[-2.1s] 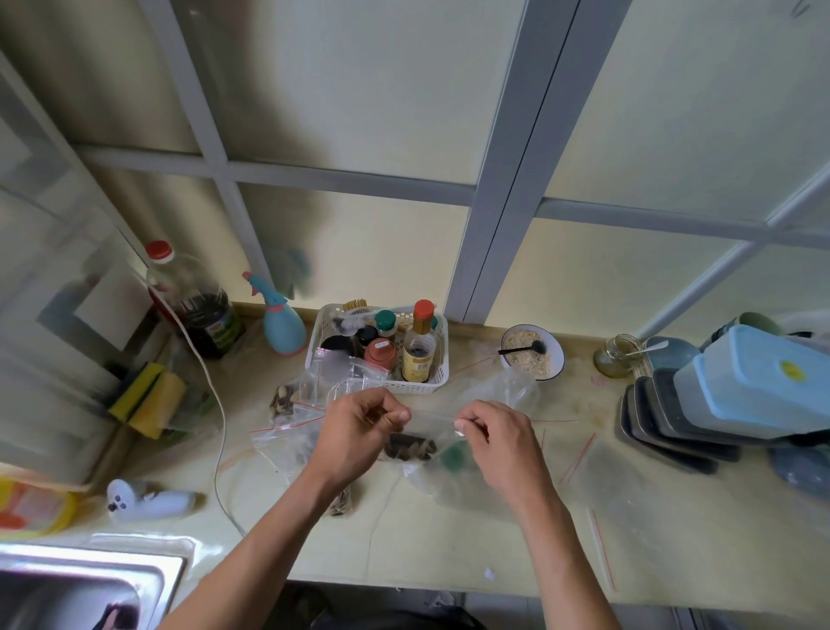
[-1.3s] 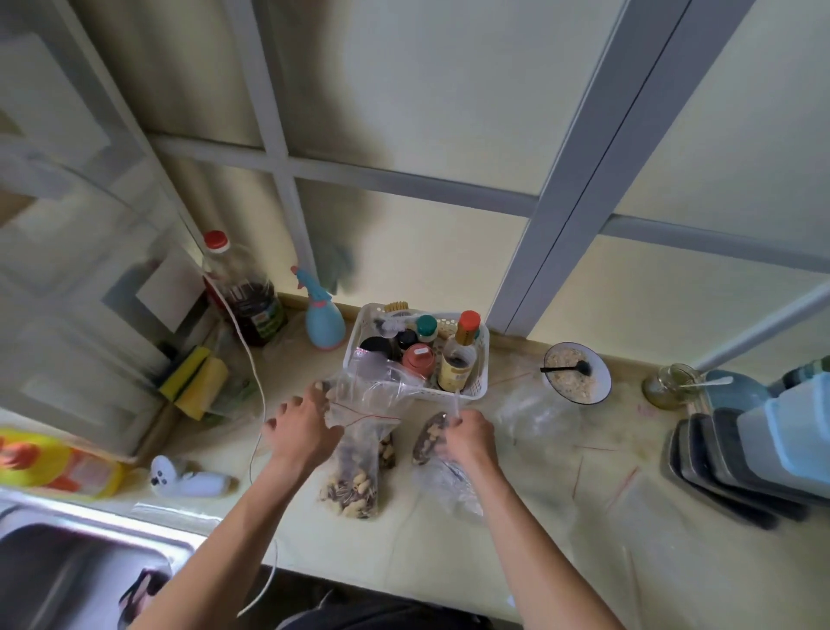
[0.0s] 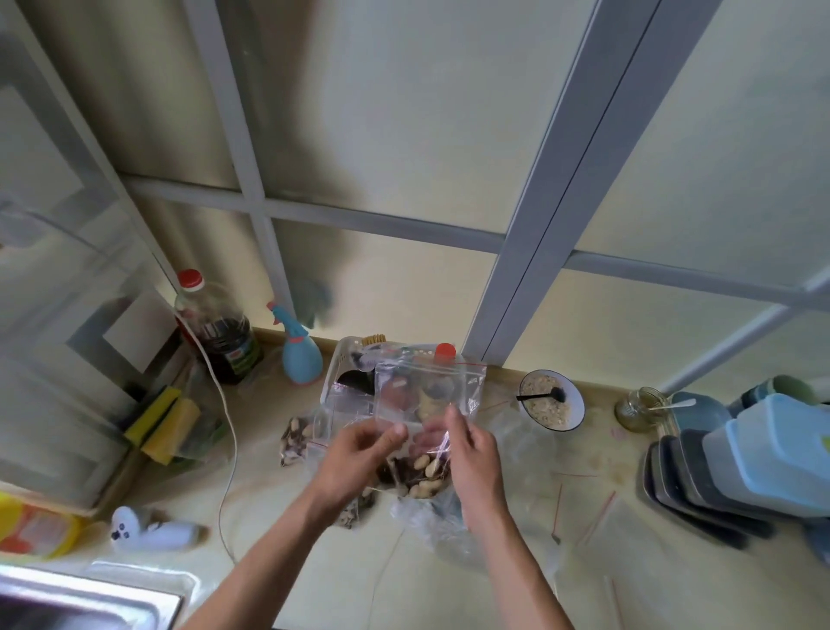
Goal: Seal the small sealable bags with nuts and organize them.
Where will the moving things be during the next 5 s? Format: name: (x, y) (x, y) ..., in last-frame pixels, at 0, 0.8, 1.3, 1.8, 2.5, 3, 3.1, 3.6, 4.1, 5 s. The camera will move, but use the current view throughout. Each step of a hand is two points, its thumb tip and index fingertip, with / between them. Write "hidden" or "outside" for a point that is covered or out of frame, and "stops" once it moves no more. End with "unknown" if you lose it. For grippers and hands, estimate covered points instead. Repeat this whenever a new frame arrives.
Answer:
small zip bag of mixed nuts: (423, 442) (484, 458) (441, 466) (442, 483) (418, 523) (422, 531) (421, 531) (421, 538) (437, 515) (417, 520)
small red-striped zip bag of nuts: (350, 507) (354, 472) (325, 471) stops
left hand: (406, 426)/(407, 447) (360, 424)/(375, 430) (420, 433)/(416, 446) (421, 451)/(409, 469) (435, 466)/(433, 467) (439, 455)/(436, 462) (444, 453)/(438, 461) (455, 452)/(442, 467) (451, 468)/(443, 477) (432, 479)/(425, 487)
right hand: (453, 406)/(424, 429) (556, 424)/(517, 447) (487, 439)/(454, 459) (497, 438)/(473, 458) (453, 444)/(448, 467) (453, 446)/(451, 461) (452, 445)/(449, 460) (458, 452)/(454, 467) (465, 460)/(459, 469) (453, 465)/(453, 479)

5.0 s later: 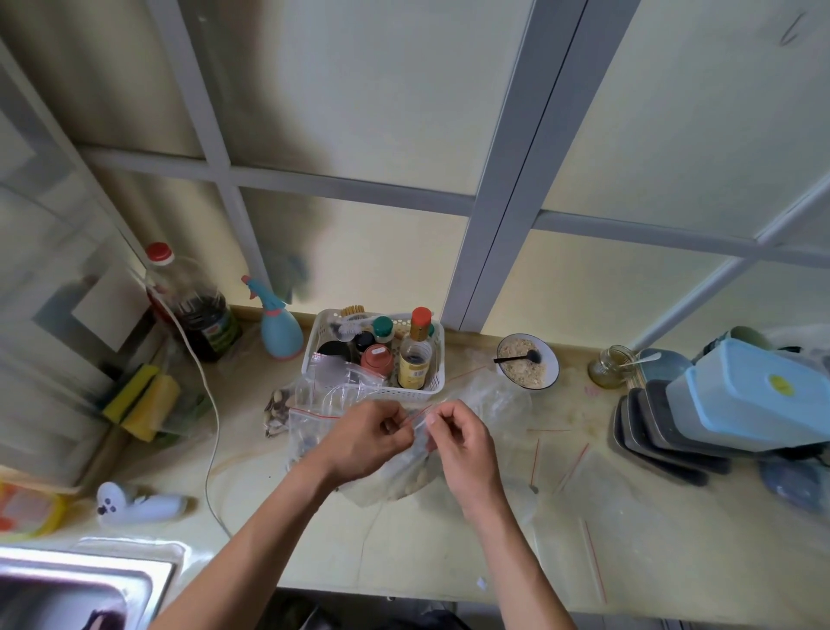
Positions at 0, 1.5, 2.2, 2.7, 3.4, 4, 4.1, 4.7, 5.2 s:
small zip bag of mixed nuts: (396, 465) (408, 452) (406, 457) (406, 456) (399, 452) (392, 448) (392, 450) (384, 448) (378, 450)
left hand: (410, 431)/(404, 438) (402, 419)/(406, 424) (406, 426)/(405, 430) (400, 419)/(399, 421) (398, 413)/(385, 417) (380, 414)/(376, 417) (373, 416)/(374, 420) (357, 417)/(364, 418) (378, 421)/(377, 424)
right hand: (430, 416)/(430, 429) (433, 410)/(432, 423) (414, 429)/(419, 427) (420, 422)/(420, 423) (408, 419)/(410, 424) (408, 419)/(410, 421) (412, 418)/(413, 420) (421, 426)/(415, 428) (399, 432)/(400, 428)

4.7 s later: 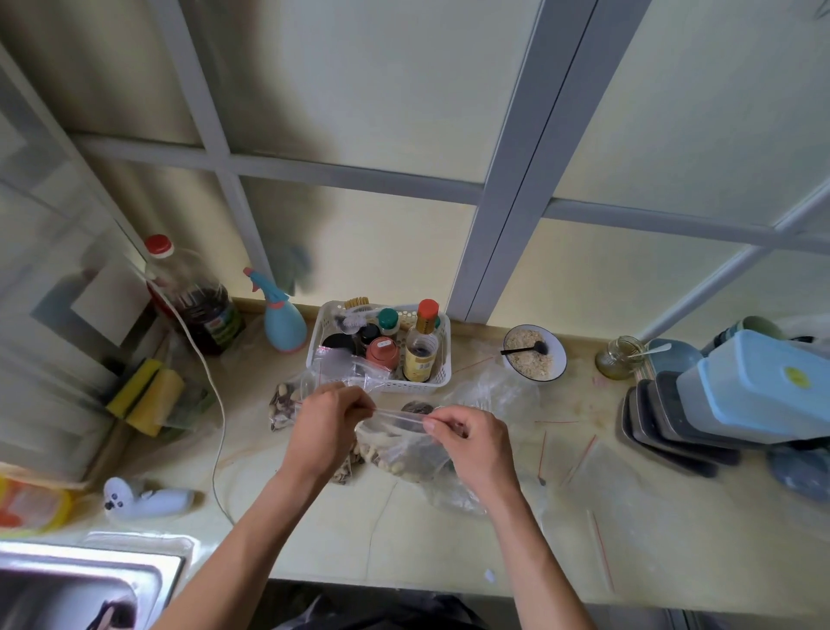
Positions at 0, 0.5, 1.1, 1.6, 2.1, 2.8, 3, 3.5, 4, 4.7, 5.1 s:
small zip bag of mixed nuts: (393, 444) (388, 447) (387, 450) (397, 439) (404, 442) (395, 462) stops
small red-striped zip bag of nuts: (344, 468) (344, 468) (344, 468) (344, 468) (327, 427) (377, 345) (374, 323) (405, 349) (409, 364) (419, 393) (419, 415)
left hand: (365, 413)/(371, 414) (386, 417)/(385, 420) (392, 413)/(391, 419) (303, 417)/(304, 395) (328, 422)/(324, 404) (375, 349)/(372, 345) (366, 315)/(363, 314) (395, 361)/(392, 401) (386, 353)/(402, 381) (384, 370)/(403, 397) (408, 375)/(411, 397)
right hand: (430, 421)/(424, 423) (408, 428)/(408, 424) (405, 421)/(417, 434) (418, 398)/(419, 408) (455, 408)/(453, 406) (408, 397)/(394, 362) (392, 361)/(388, 358) (444, 341)/(415, 384) (445, 353)/(423, 382) (460, 354)/(448, 387) (436, 370)/(431, 386)

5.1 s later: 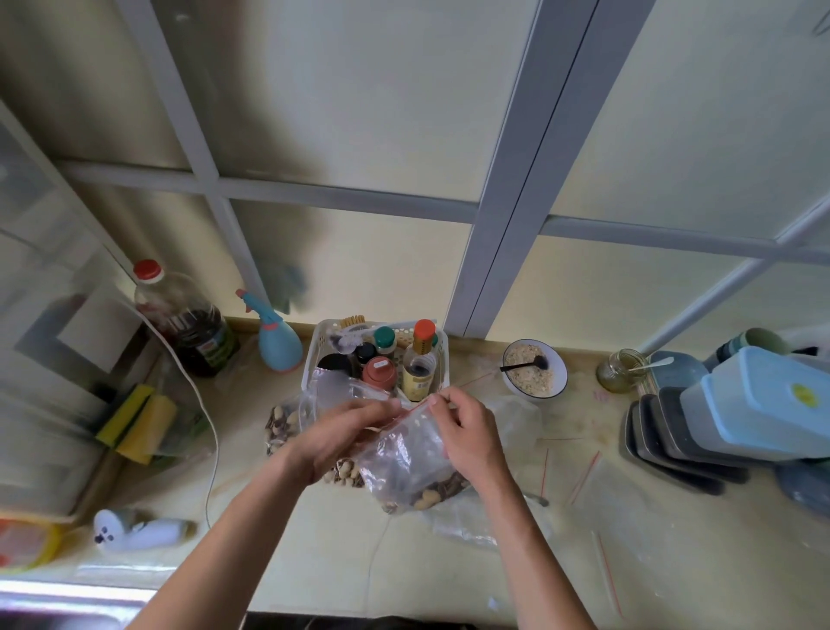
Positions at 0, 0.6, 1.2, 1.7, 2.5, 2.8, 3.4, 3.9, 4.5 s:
small red-striped zip bag of nuts: (412, 465) (400, 479) (400, 480) (401, 493) (408, 484) (414, 507) (403, 504) (409, 489) (408, 484)
left hand: (404, 404)/(408, 425) (415, 417)/(411, 429) (415, 414)/(402, 437) (407, 427)/(397, 444) (404, 436)/(401, 444) stops
right hand: (433, 396)/(428, 412) (417, 408)/(420, 425) (420, 409)/(418, 426) (417, 419)/(416, 433) (411, 436)/(411, 437) stops

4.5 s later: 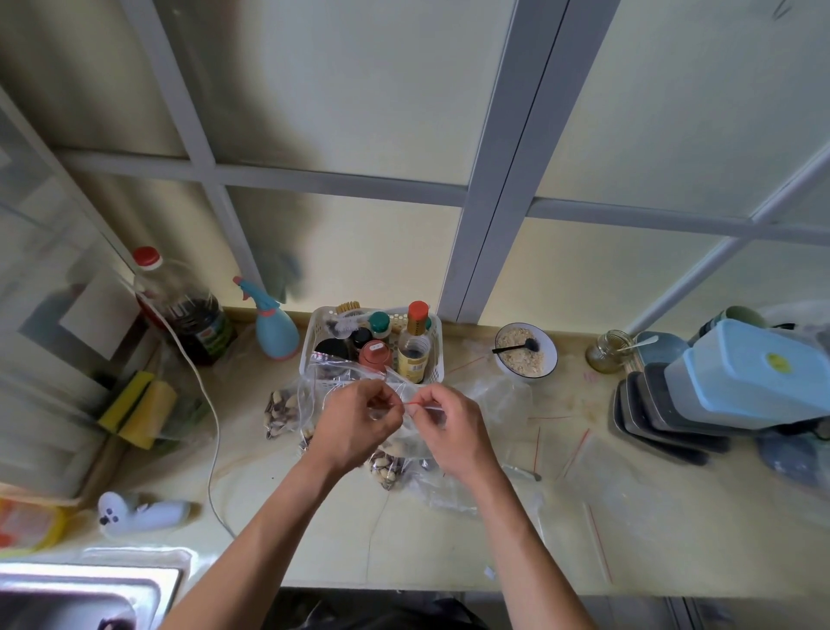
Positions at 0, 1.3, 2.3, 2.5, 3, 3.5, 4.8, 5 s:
small red-striped zip bag of nuts: (405, 434) (390, 424) (382, 426) (384, 430) (376, 434) (386, 446) (394, 441) (394, 441)
left hand: (401, 409)/(399, 413) (389, 395)/(384, 404) (377, 379)/(375, 396) (382, 389)/(377, 406) (373, 392)/(368, 413) (371, 425)/(369, 440) (317, 390)/(325, 395) (316, 396)/(326, 398)
right hand: (412, 406)/(413, 409) (412, 395)/(410, 400) (386, 400)/(391, 411) (387, 402)/(392, 417) (383, 404)/(390, 419) (372, 433)/(383, 448) (361, 385)/(361, 384) (351, 383)/(354, 391)

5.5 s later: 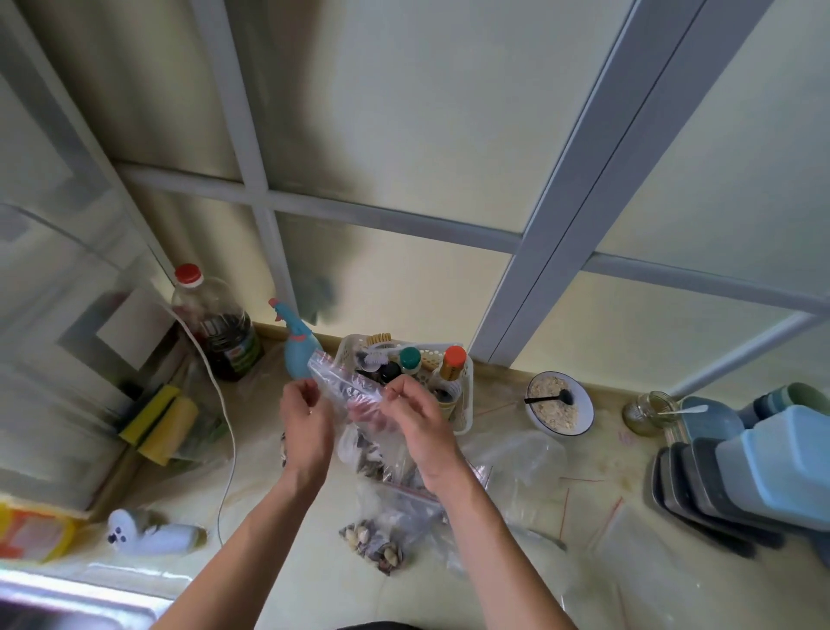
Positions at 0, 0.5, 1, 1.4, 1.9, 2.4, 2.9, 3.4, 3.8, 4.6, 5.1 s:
small zip bag of pale nuts: (357, 422) (428, 488) (455, 537) (475, 563) (475, 583) (457, 606) (459, 604) (461, 604) (454, 608) (450, 561) (446, 545)
left hand: (331, 404)/(323, 388) (394, 416)/(406, 424) (409, 428)/(413, 443) (430, 435)/(430, 448) (445, 519)/(447, 507) (442, 467)/(419, 517) (447, 481)/(436, 511) (432, 450)/(437, 460) (428, 456)/(434, 462) (428, 439)/(436, 450) (428, 435)/(431, 448)
right hand: (382, 401)/(382, 409) (444, 432)/(447, 428) (458, 465)/(460, 463) (442, 461)/(447, 466) (445, 453)/(452, 473) (461, 447)/(462, 468) (451, 455)/(453, 472) (443, 466)/(446, 476) (435, 470)/(441, 475) (442, 456)/(442, 461) (436, 449)/(441, 462)

